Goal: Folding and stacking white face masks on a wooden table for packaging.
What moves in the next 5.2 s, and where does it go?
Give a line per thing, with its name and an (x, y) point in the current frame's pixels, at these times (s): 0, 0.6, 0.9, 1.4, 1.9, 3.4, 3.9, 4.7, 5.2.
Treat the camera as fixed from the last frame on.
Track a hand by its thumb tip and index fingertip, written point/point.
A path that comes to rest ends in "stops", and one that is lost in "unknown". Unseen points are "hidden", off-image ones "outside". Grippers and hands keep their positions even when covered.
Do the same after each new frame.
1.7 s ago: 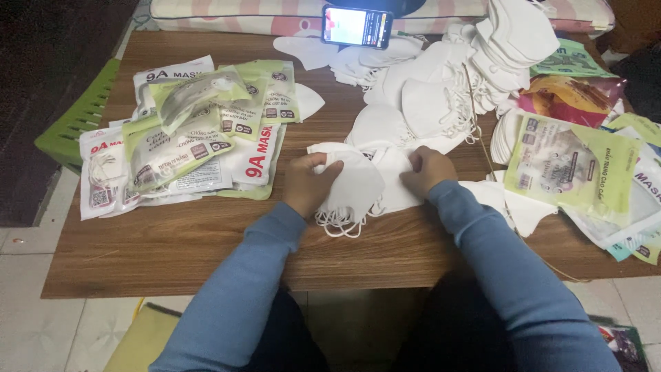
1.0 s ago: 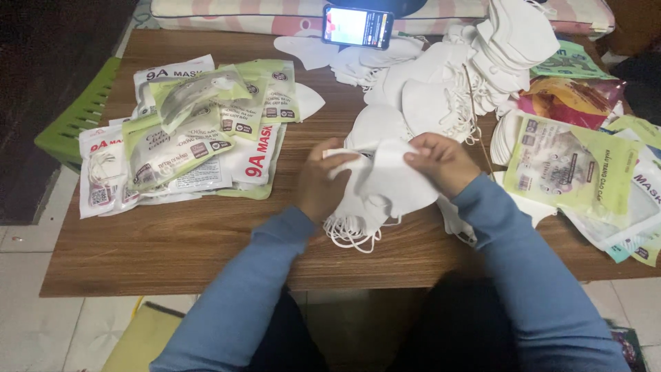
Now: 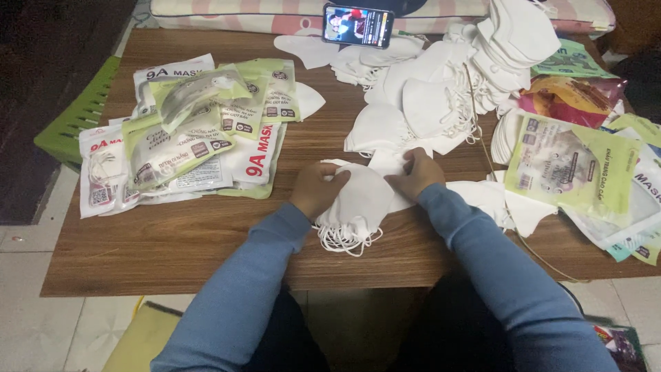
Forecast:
stack of white face masks: (354, 200) (351, 196) (365, 202) (375, 204) (362, 192) (359, 164) (351, 177) (411, 115) (411, 115)
stack of white face masks: hidden hidden hidden hidden hidden hidden hidden (351, 193) (369, 210)
white face mask: (395, 176) (410, 159) (388, 201) (384, 203) hidden hidden hidden hidden hidden
white face mask: hidden hidden hidden hidden (465, 207) (417, 202) (388, 230) (392, 201) (379, 210)
left hand: (345, 171)/(347, 172) (346, 169)/(345, 171) (366, 172)/(354, 173) (367, 171)/(368, 181) (348, 164)/(343, 166) (341, 164)/(332, 167) (349, 171)/(341, 174) (344, 177)/(348, 174) (358, 187)/(365, 183)
right hand: (389, 179)/(405, 160) (422, 140)/(424, 130) (385, 179)/(385, 173) (382, 182)/(382, 177) (446, 165)/(453, 157) (426, 176)/(424, 182) (388, 211)/(393, 205) (401, 188)/(403, 184) (385, 200)/(386, 196)

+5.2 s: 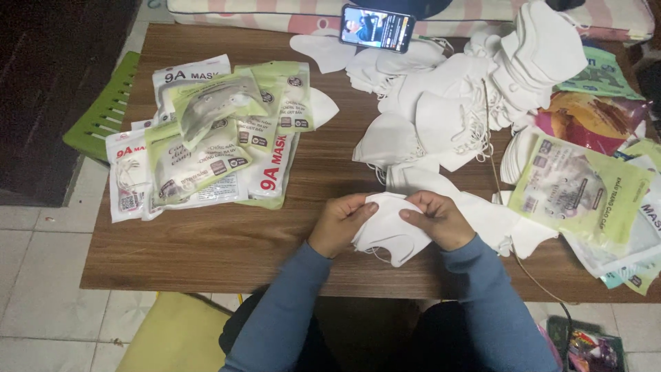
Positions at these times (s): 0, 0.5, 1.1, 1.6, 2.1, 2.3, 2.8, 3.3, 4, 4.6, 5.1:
stack of white face masks: (384, 225) (381, 220) (369, 204) (364, 197) (375, 214) (376, 214) (376, 219) (365, 214) (380, 219) (385, 215) (378, 206)
white face mask: hidden hidden (424, 194) (418, 202) (381, 212) (378, 213) (378, 219) hidden hidden hidden hidden
white face mask: hidden hidden hidden hidden hidden hidden hidden (406, 193) (390, 219) (387, 215) hidden
left hand: (375, 206)/(382, 200) (379, 210)/(375, 178) (352, 192)/(363, 184) (357, 188)/(359, 182) (362, 194)/(365, 195) (365, 195)/(367, 196) (366, 197)/(366, 197) (353, 187)/(357, 188) (368, 193)/(371, 195) (379, 201)/(371, 174) (361, 195)/(368, 185)
right hand: (401, 214)/(401, 210) (382, 220)/(387, 204) (421, 191)/(441, 167) (434, 182)/(443, 173) (390, 202)/(399, 189) (391, 201)/(398, 185) (390, 206)/(398, 196) (427, 186)/(435, 172) (396, 209)/(397, 193) (389, 209)/(394, 187) (422, 193)/(446, 166)

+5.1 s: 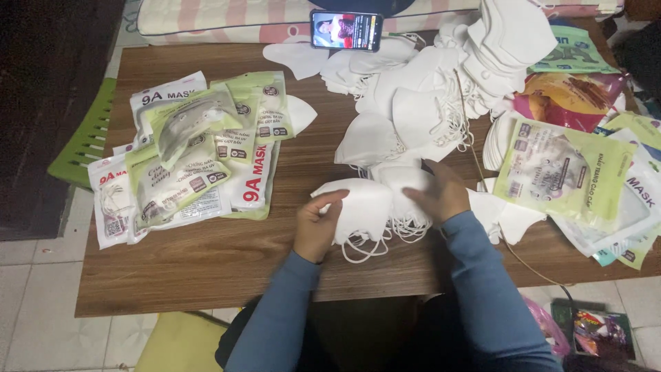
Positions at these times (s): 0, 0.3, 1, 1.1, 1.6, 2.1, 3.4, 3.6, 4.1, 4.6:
stack of white face masks: (358, 210) (359, 210) (347, 205) (349, 205) (360, 217) (353, 211) (363, 222) (364, 222) (349, 205) (351, 209)
white face mask: hidden (407, 188) (406, 203) (404, 210) (371, 217) hidden hidden hidden hidden hidden
white face mask: hidden hidden hidden hidden hidden (402, 200) (378, 222) (375, 222) hidden hidden
left hand: (340, 200)/(346, 190) (340, 202)/(347, 192) (341, 196)/(343, 190) (346, 197)/(346, 192) (342, 199)/(346, 202) (332, 192)/(335, 194) (343, 196)/(346, 201) (349, 198)/(350, 204) (343, 201)/(347, 200) (343, 196)/(342, 198)
right hand: (403, 192)/(425, 163) (400, 194)/(421, 162) (418, 186)/(422, 178) (410, 191)/(412, 182) (389, 193)/(393, 183) (399, 203)/(413, 170) (384, 209)/(388, 201) (380, 211)/(384, 204) (393, 189)/(404, 172) (401, 200)/(416, 179)

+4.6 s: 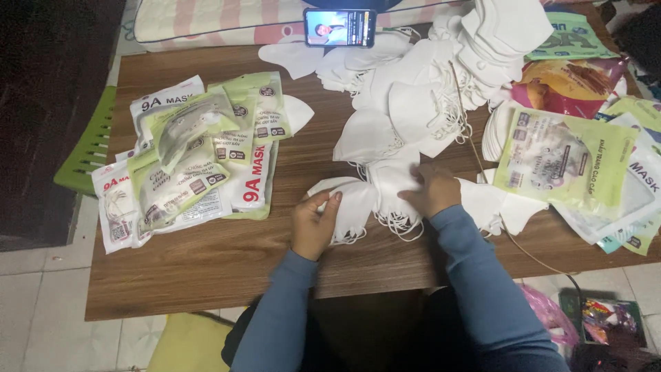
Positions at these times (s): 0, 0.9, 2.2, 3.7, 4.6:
stack of white face masks: (349, 205) (362, 221) (352, 212) (357, 211) (348, 203)
white face mask: (398, 189) (374, 219) hidden hidden hidden
right hand: (400, 195)/(414, 173) (380, 210)/(380, 202) (405, 184)/(412, 172) (401, 190)/(411, 162) (432, 164)/(437, 159)

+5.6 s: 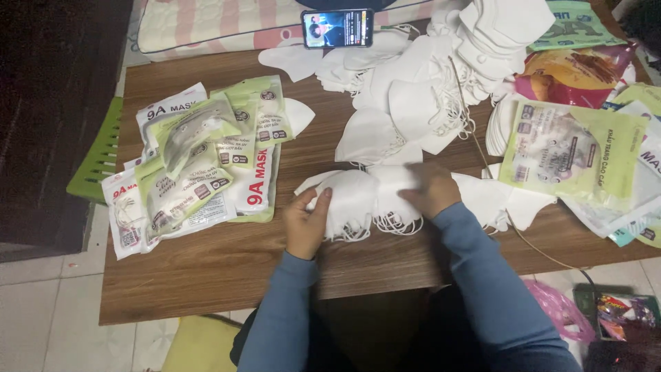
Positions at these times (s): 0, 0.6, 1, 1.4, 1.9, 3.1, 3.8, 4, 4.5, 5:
stack of white face masks: (346, 203) (349, 204) (354, 205) (355, 206) (363, 214) (369, 217) (367, 212) (365, 212) (371, 217) (370, 220)
white face mask: hidden (399, 193) (427, 173) (427, 173) (422, 163) (373, 214) hidden hidden hidden hidden
white face mask: hidden hidden hidden hidden hidden (422, 173) (423, 172) (416, 179) (383, 212) hidden
left hand: (327, 191)/(326, 190) (332, 190)/(331, 189) (338, 192)/(337, 192) (341, 194)/(341, 193) (340, 196)/(334, 176) (354, 194)/(355, 190) (342, 190)/(343, 187) (338, 189)/(342, 183) (351, 193)/(354, 186) (359, 201)/(365, 192)
right hand: (397, 191)/(403, 165) (409, 187)/(416, 173) (445, 167)/(456, 161) (448, 165)/(453, 158) (448, 151)/(450, 146) (425, 182)/(444, 152) (439, 163)/(441, 156) (432, 163)/(435, 155) (390, 192)/(392, 186) (380, 195)/(383, 186)

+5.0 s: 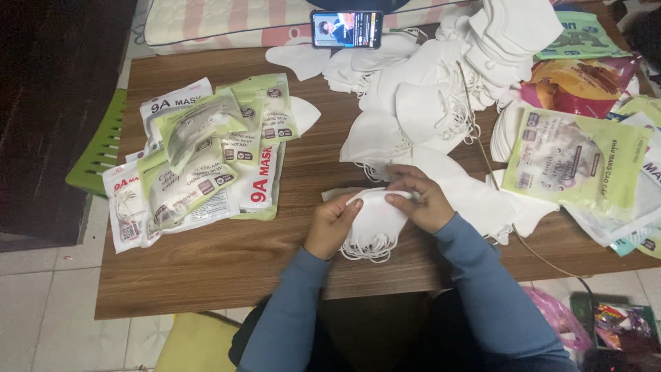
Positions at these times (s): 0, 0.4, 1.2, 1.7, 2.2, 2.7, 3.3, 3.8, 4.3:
stack of white face masks: (374, 221) (374, 218) (367, 219) (366, 216) (365, 218) (364, 216) (363, 215) (360, 217) (367, 220)
white face mask: hidden hidden (430, 177) (419, 173) (371, 214) hidden hidden hidden hidden
white face mask: hidden hidden hidden hidden hidden (415, 178) (417, 178) (389, 206) (374, 216)
left hand: (364, 202)/(370, 193) (367, 204)/(364, 184) (350, 202)/(359, 196) (351, 197)/(354, 189) (353, 195)/(357, 196) (336, 191)/(342, 191) (337, 191)/(341, 191) (340, 190)/(346, 191) (352, 193)/(355, 192)
right hand: (384, 197)/(387, 188) (383, 197)/(384, 190) (435, 186)/(456, 151) (434, 166)/(439, 158) (379, 205)/(380, 195) (419, 186)/(435, 161) (438, 167)/(445, 166) (390, 183)/(397, 178) (385, 190)/(390, 184)

